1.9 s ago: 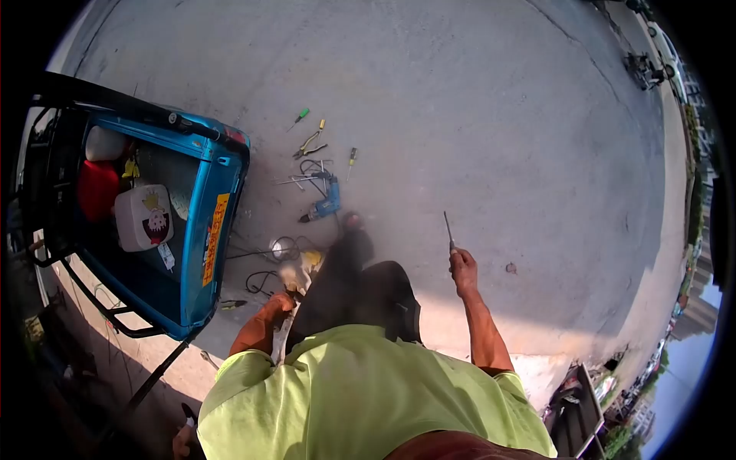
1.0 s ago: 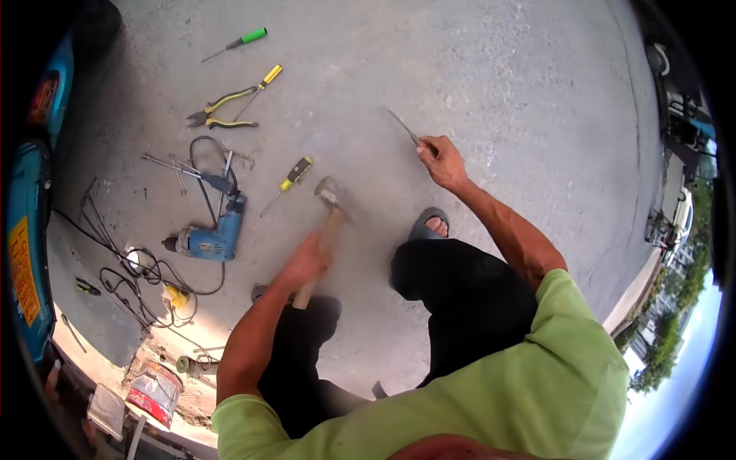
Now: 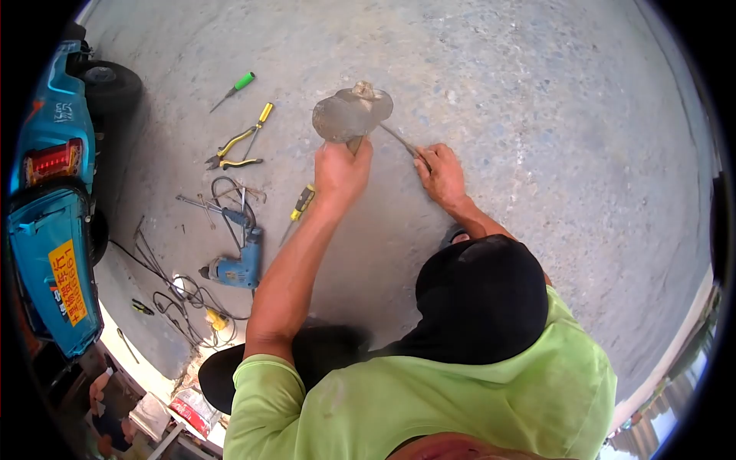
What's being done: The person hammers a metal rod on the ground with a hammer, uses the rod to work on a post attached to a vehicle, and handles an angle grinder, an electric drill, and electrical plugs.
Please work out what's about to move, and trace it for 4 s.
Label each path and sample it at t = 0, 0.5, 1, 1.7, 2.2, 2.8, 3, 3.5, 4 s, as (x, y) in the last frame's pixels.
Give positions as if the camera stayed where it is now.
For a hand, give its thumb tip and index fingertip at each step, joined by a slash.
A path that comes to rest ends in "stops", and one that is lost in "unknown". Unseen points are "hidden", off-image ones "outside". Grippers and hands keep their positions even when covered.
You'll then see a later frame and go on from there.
wooden-handled sledge hammer: (352, 117) (324, 54) (343, 112) (320, 160) (325, 160) (333, 160) (334, 133) (363, 106) (339, 78)
long metal rod with reddish-brown handle: (408, 146) (407, 144) (388, 206) (404, 165) (403, 153) stops
left hand: (364, 141)/(352, 136) (353, 91)/(337, 86) (349, 143)/(338, 136) (336, 179)/(331, 181) (336, 182)/(327, 177) (341, 181)/(333, 177) (343, 163)/(335, 161) (364, 137)/(355, 135) (357, 111)/(345, 108)
right hand: (418, 163)/(419, 151) (419, 161)/(419, 150) (423, 168)/(424, 160) (416, 187)/(415, 170) (420, 173)/(416, 156) (417, 175)/(413, 158) (417, 174)/(412, 157) (419, 167)/(415, 150) (416, 175)/(410, 158)

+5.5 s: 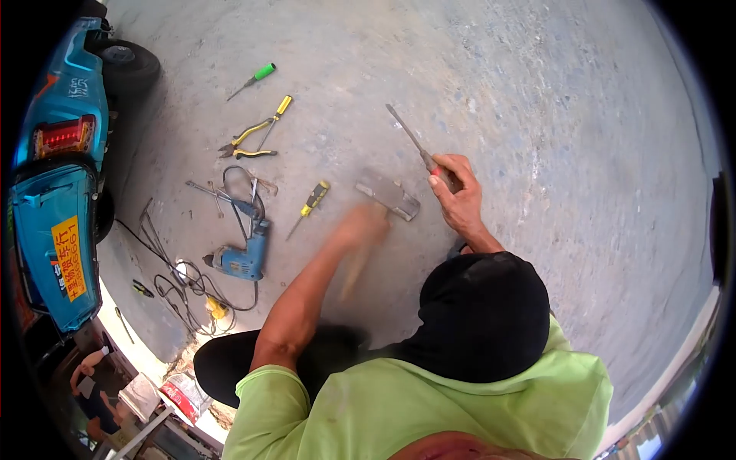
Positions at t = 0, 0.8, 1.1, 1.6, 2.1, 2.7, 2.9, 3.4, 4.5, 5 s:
wooden-handled sledge hammer: (384, 200) (391, 204) (391, 204) (387, 198) (377, 168) (394, 76) (378, 46) (368, 98) (368, 183) (368, 183)
long metal rod with reddish-brown handle: (421, 149) (412, 185) (436, 154) (430, 150) (427, 151) (429, 150) (427, 151) (426, 152) (386, 156) (306, 166)
left hand: (383, 223)/(376, 220) (384, 166)/(387, 171) (373, 215)/(353, 213) (395, 230)/(393, 227) (384, 203)/(379, 199) (388, 120)/(381, 117) (387, 103)/(375, 99) (373, 143)/(367, 141) (336, 155)/(342, 156) (245, 126)/(258, 127)
right hand: (431, 180)/(435, 160) (423, 202)/(426, 184) (444, 175)/(450, 161) (439, 169)/(443, 156) (437, 169)/(440, 156) (436, 171)/(440, 157) (436, 171)/(439, 158) (435, 174)/(439, 161) (407, 166)/(392, 160) (330, 182)/(329, 174)

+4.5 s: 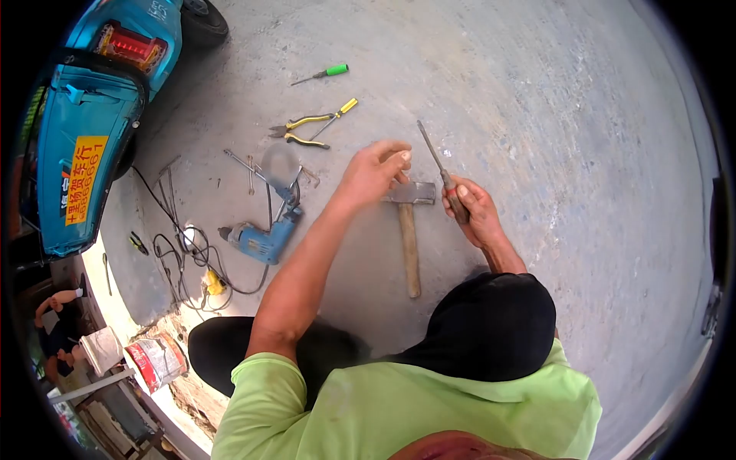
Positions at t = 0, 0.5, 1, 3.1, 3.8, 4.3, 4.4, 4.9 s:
long metal rod with reddish-brown handle: (443, 172) (385, 158) (182, 63) (129, 173) (66, 85) (73, 82) (72, 83) (75, 78)
left hand: (408, 158)/(407, 161) (345, 103)/(354, 109) (165, 95)/(200, 84) (130, 197)/(133, 178) (70, 85)/(65, 99) (79, 79)/(72, 95) (80, 80)/(72, 96) (87, 81)/(70, 82)
right hand: (460, 185)/(445, 178) (401, 178)/(397, 173) (188, 80)/(205, 83) unknown

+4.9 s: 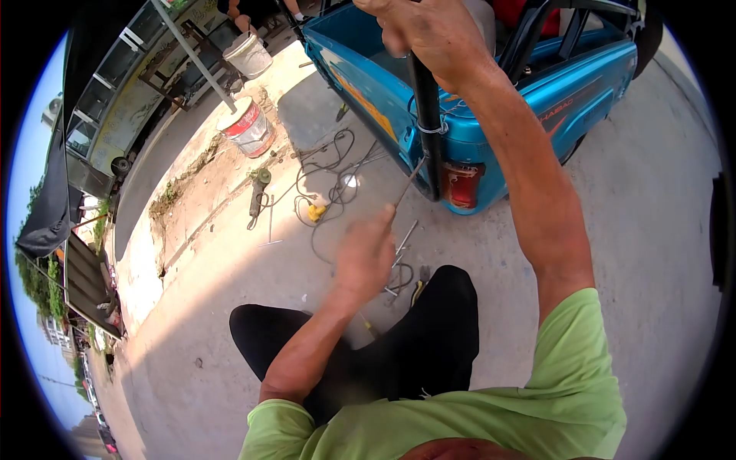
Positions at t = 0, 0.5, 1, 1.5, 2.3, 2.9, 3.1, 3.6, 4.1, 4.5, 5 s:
long metal rod with reddish-brown handle: (399, 201) (392, 190) (392, 203) (381, 186) (292, 244) (335, 226) (338, 218) (325, 225) (273, 236) (307, 240) (317, 238)
left hand: (387, 238)/(389, 209) (369, 229)/(380, 196) (369, 216)/(388, 203) (360, 215)/(370, 187) (309, 250)/(318, 245) (336, 234)/(341, 234) (339, 227)/(345, 227) (325, 234)/(331, 234) (277, 247)/(282, 243) (307, 241)/(312, 237) (320, 241)/(326, 239)
right hand: outside/(375, 10) outside/(363, 10) outside/(374, 4) outside/(376, 21) outside outside outside outside outside/(459, 4) (386, 9)/(393, 18) (318, 257)/(323, 229)

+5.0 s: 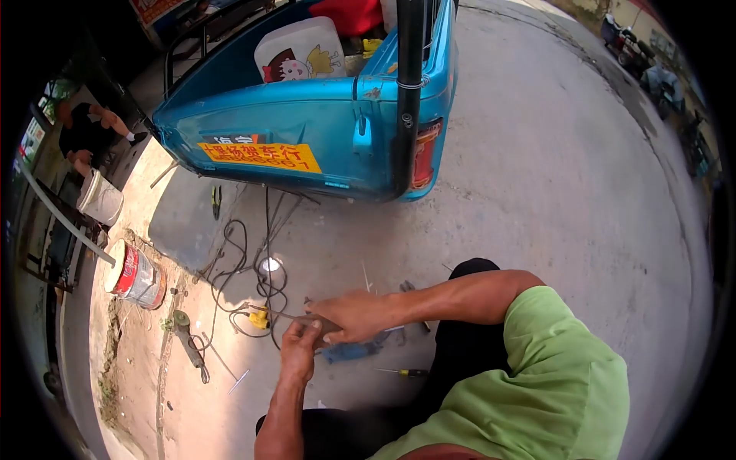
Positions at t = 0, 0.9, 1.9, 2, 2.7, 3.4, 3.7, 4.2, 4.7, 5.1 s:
long metal rod with reddish-brown handle: (311, 321) (314, 297) (325, 298) (324, 296) (324, 279) (319, 296) (316, 296) (314, 279) (329, 286) (326, 295)
left hand: (316, 321)/(319, 317) (244, 314)/(236, 296) (331, 383)/(328, 353) (337, 375)/(335, 347) (345, 341)/(340, 327) (279, 295)/(289, 294) (275, 297)/(280, 294) (266, 275)/(272, 274) (296, 279)/(310, 282) (297, 291)/(313, 294)
right hand: (332, 337)/(311, 305) (335, 316)/(327, 300) (342, 311)/(336, 300) (342, 309)/(337, 299) (340, 288)/(331, 281) (329, 302)/(330, 299) (327, 296)/(333, 299) (326, 283)/(331, 289) (340, 288)/(348, 294) (338, 298)/(350, 301)

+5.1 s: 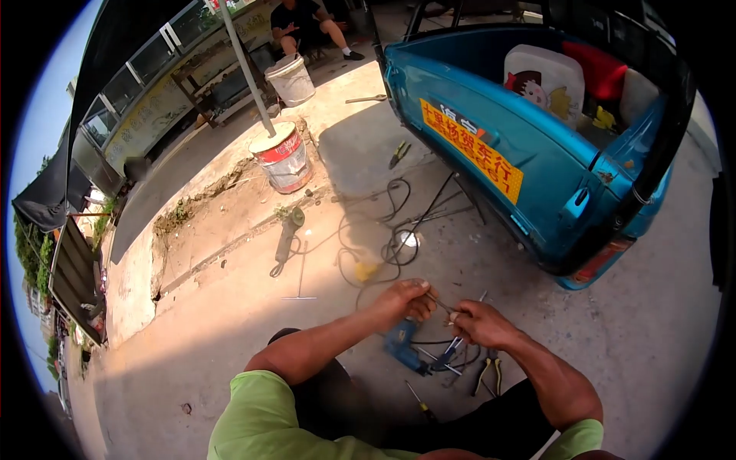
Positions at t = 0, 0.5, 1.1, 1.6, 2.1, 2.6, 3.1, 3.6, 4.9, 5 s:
long metal rod with reddish-brown handle: (444, 306) (422, 310) (425, 311) (422, 311) (446, 313) (445, 306) (428, 336) (437, 332) (393, 289) (401, 284)
blue electric drill: (400, 340) (400, 340) (400, 340) (400, 340) (400, 340) (400, 340) (393, 326) (391, 337) stops
yellow extension socket: (366, 270) (366, 270) (366, 270) (366, 270) (366, 270) (366, 270) (366, 270) (367, 268) (341, 269) (344, 267)
black power plug with cord: hidden hidden hidden hidden hidden (357, 251) (357, 251) (357, 251) (420, 295) (422, 292)
left hand: (425, 283)/(433, 295) (406, 279)/(415, 296) (408, 281)/(418, 295) (407, 282)/(415, 294) (391, 315)/(395, 310) (343, 311)/(344, 317) (402, 337)/(393, 324) (364, 266)/(366, 264) (351, 308)/(353, 308) (346, 280)/(348, 281)
right hand: (452, 317)/(457, 326) (430, 316)/(426, 326) (426, 314)/(426, 326) (428, 306)/(425, 320) (439, 300)/(438, 304) (442, 306)/(445, 312) (421, 340)/(426, 345) (428, 333)/(432, 337) (380, 294)/(378, 296) (387, 290)/(384, 293)

